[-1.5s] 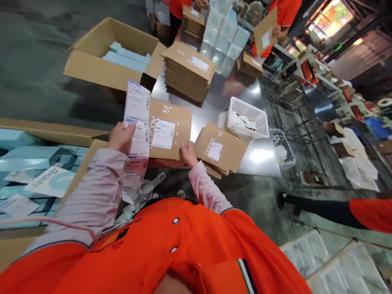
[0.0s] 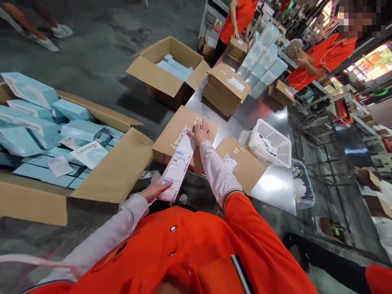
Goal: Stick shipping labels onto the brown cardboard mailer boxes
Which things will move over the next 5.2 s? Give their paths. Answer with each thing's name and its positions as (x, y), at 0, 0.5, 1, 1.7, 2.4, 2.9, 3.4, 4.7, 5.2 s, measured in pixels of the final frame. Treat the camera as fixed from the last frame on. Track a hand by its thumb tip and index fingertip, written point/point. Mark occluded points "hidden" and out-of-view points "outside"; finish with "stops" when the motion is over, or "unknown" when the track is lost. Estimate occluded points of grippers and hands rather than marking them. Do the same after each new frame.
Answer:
strip of shipping labels: (177, 167) (185, 157) (195, 145) (185, 168) (176, 164) (183, 153) (193, 139) (169, 179) (183, 168)
flat brown mailer box with logo: (185, 137) (191, 138) (233, 152) (238, 164) (238, 164) (238, 164) hidden hidden hidden
flat brown mailer box: hidden hidden (187, 134) (187, 134) (187, 134) (193, 137) (238, 154) (238, 163) (238, 163)
right hand: (188, 132)/(194, 122) (197, 156)/(202, 152) (239, 165)/(244, 164) (188, 152)/(188, 149) (187, 134)/(196, 126) (193, 158)/(195, 151) (239, 166)/(248, 165) (181, 141)/(188, 128) (198, 155)/(208, 153)

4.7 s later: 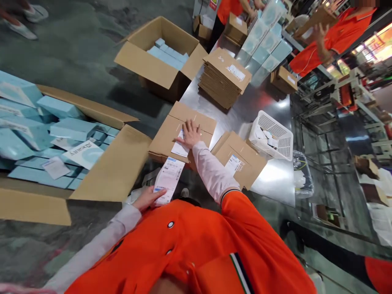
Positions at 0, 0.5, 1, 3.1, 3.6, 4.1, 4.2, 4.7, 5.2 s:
strip of shipping labels: (167, 180) (181, 170) (197, 156) hidden (195, 152) (185, 168) (180, 171) (175, 175) (176, 172)
flat brown mailer box: (183, 135) (187, 133) hidden (242, 165) hidden hidden hidden hidden hidden
flat brown mailer box: hidden hidden (189, 137) (186, 132) (239, 159) (239, 163) stops
right hand: (178, 139)/(185, 125) (197, 153)/(207, 150) unknown

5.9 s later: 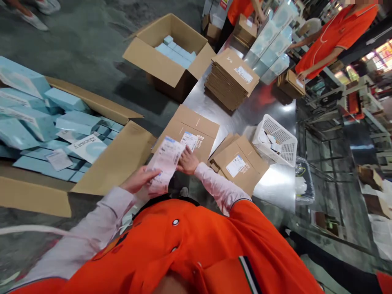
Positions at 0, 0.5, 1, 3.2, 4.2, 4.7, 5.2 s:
strip of shipping labels: (164, 164) (180, 164) (198, 163) (194, 148) (176, 163) (165, 148) (182, 135)
flat brown mailer box: (187, 137) (196, 133) (244, 169) hidden hidden hidden hidden
flat brown mailer box: hidden hidden (194, 142) (242, 155) (244, 168) stops
flat brown mailer box: hidden hidden hidden (196, 141) (196, 141) (191, 139) (222, 140)
right hand: (173, 166)/(173, 152) (206, 155)/(213, 150) (203, 167)/(203, 160) (245, 165)/(253, 163) (188, 133)/(190, 132) (180, 165)/(178, 161) (240, 163)/(244, 161)

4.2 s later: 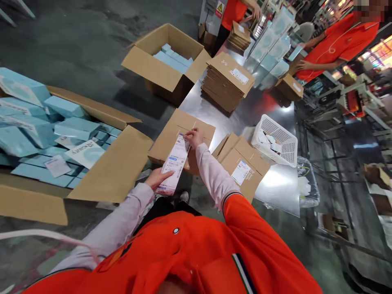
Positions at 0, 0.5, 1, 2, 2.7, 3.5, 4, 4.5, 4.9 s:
strip of shipping labels: (173, 165) (161, 150) (177, 137) (176, 171) (168, 168) (165, 158) (173, 153) (166, 162) (163, 174)
flat brown mailer box: (183, 140) (187, 140) (219, 141) (240, 166) (240, 166) (240, 166) hidden hidden hidden
flat brown mailer box: hidden hidden hidden (182, 139) (182, 139) (185, 140) (206, 152) (249, 178) (249, 178)
left hand: (178, 173)/(175, 171) (159, 146)/(157, 150) (179, 132)/(178, 135) (180, 158)/(175, 161) (175, 167)/(172, 165) (165, 143)/(166, 141) (172, 145)/(171, 142) (150, 157)/(139, 140) (164, 171)/(163, 167)
right hand: (184, 135)/(187, 134) (177, 168)/(175, 163) (238, 163)/(243, 162) (177, 154)/(177, 155) (175, 148)/(177, 149) (198, 156)/(205, 154) unknown

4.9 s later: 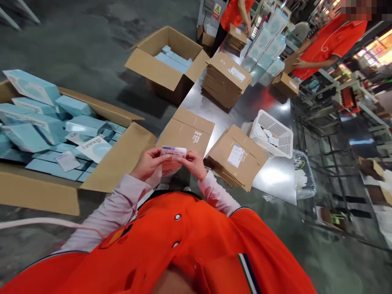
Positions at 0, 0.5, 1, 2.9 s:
strip of shipping labels: (171, 160) (140, 170) (175, 160) (175, 127)
flat brown mailer box: (186, 135) (186, 135) (186, 135) (224, 135)
left hand: (173, 155)/(170, 154) (131, 154)/(133, 154) (183, 151)/(180, 151) (178, 126)/(177, 127)

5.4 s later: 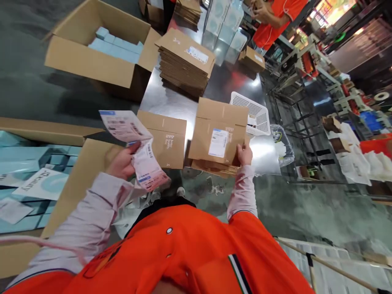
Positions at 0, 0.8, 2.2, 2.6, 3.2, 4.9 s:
strip of shipping labels: (137, 147) (155, 173) (129, 143) (155, 168) (143, 172) (124, 137)
flat brown mailer box: (219, 132) (218, 146) (218, 146) hidden hidden hidden
flat brown mailer box: (162, 139) (162, 139) (193, 121) (219, 145) (219, 145) hidden
flat brown mailer box: hidden hidden (151, 140) (151, 140) (151, 140) (215, 136)
left hand: (142, 142)/(149, 144) (156, 163)/(151, 170) (122, 135)/(126, 132) (153, 170)/(152, 166) (142, 162)/(142, 170) (128, 144)/(126, 138)
right hand: (231, 142)/(236, 138) (155, 162)/(156, 162) (219, 145)/(220, 138) (158, 164)/(159, 159) (141, 164)/(143, 165) (229, 147)/(235, 143)

